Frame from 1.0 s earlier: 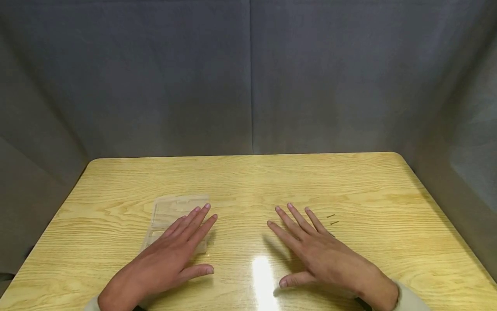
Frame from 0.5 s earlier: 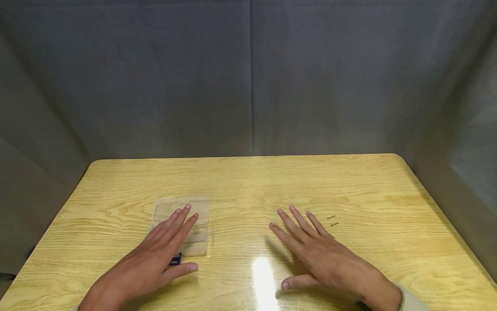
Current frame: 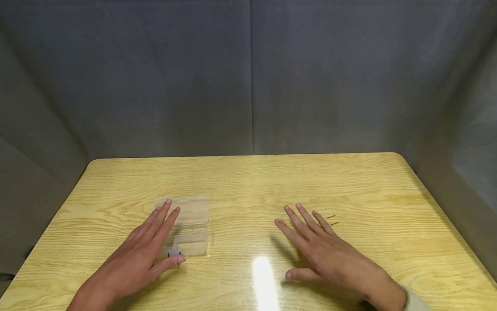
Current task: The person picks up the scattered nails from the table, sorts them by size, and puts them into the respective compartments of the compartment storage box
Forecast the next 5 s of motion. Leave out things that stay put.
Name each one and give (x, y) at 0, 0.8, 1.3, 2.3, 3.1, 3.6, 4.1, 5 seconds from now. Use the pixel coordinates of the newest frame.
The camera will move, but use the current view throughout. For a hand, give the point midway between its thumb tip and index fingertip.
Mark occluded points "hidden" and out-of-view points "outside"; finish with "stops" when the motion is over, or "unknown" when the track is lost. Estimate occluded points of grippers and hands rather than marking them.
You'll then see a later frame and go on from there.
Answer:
left hand: (187, 228) (170, 226) (166, 226) (166, 230) (169, 231) (174, 230) (177, 228) (176, 227)

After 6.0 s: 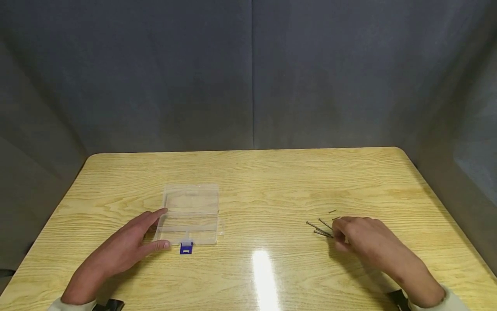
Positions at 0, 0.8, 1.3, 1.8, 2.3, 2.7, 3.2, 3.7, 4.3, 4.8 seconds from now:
long metal nail: (327, 233) (300, 234) (278, 233) (257, 233) (235, 230) (223, 225) (211, 219) (202, 216) (195, 214) (197, 223)
right hand: (334, 236) (313, 233) (293, 230) (275, 231) (254, 226) (243, 222) (230, 215) (224, 212) (214, 212) (218, 210)

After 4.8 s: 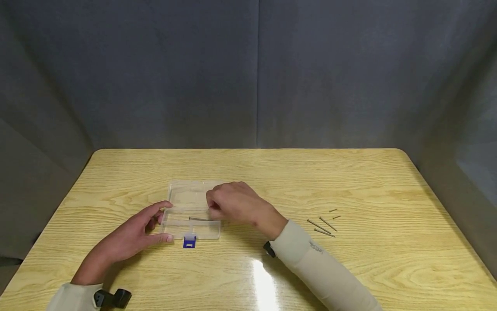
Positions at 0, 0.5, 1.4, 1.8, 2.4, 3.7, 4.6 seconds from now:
right hand: (221, 206) (240, 207) (273, 213) (284, 213) (311, 214) (319, 225) (322, 225)

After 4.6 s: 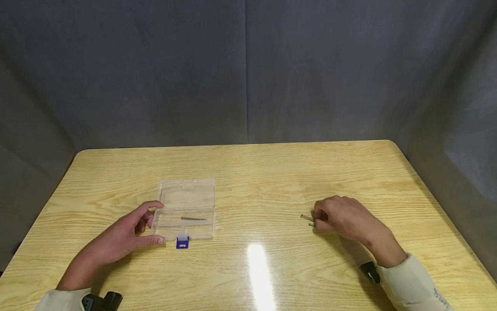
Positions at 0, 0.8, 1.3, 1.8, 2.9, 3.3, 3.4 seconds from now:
long metal nail: (310, 219) (302, 214) (286, 214) (267, 214) (239, 214) (231, 211) (229, 210)
right hand: (317, 219) (309, 215) (298, 213) (282, 212) (258, 210) (246, 210) (244, 209)

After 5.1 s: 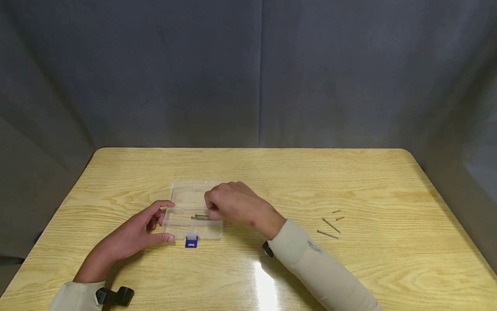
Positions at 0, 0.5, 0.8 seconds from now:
right hand: (219, 207) (230, 204) unknown

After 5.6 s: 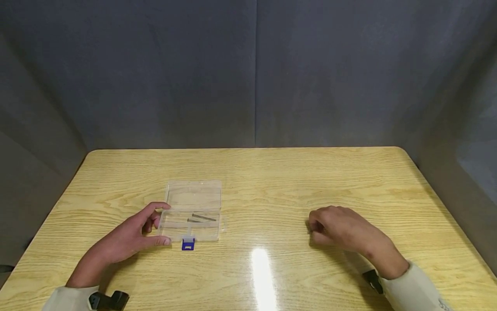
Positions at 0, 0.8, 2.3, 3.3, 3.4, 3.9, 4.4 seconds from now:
right hand: (314, 229) (300, 223) (259, 221) (226, 222) (223, 222) (206, 226) (194, 225)

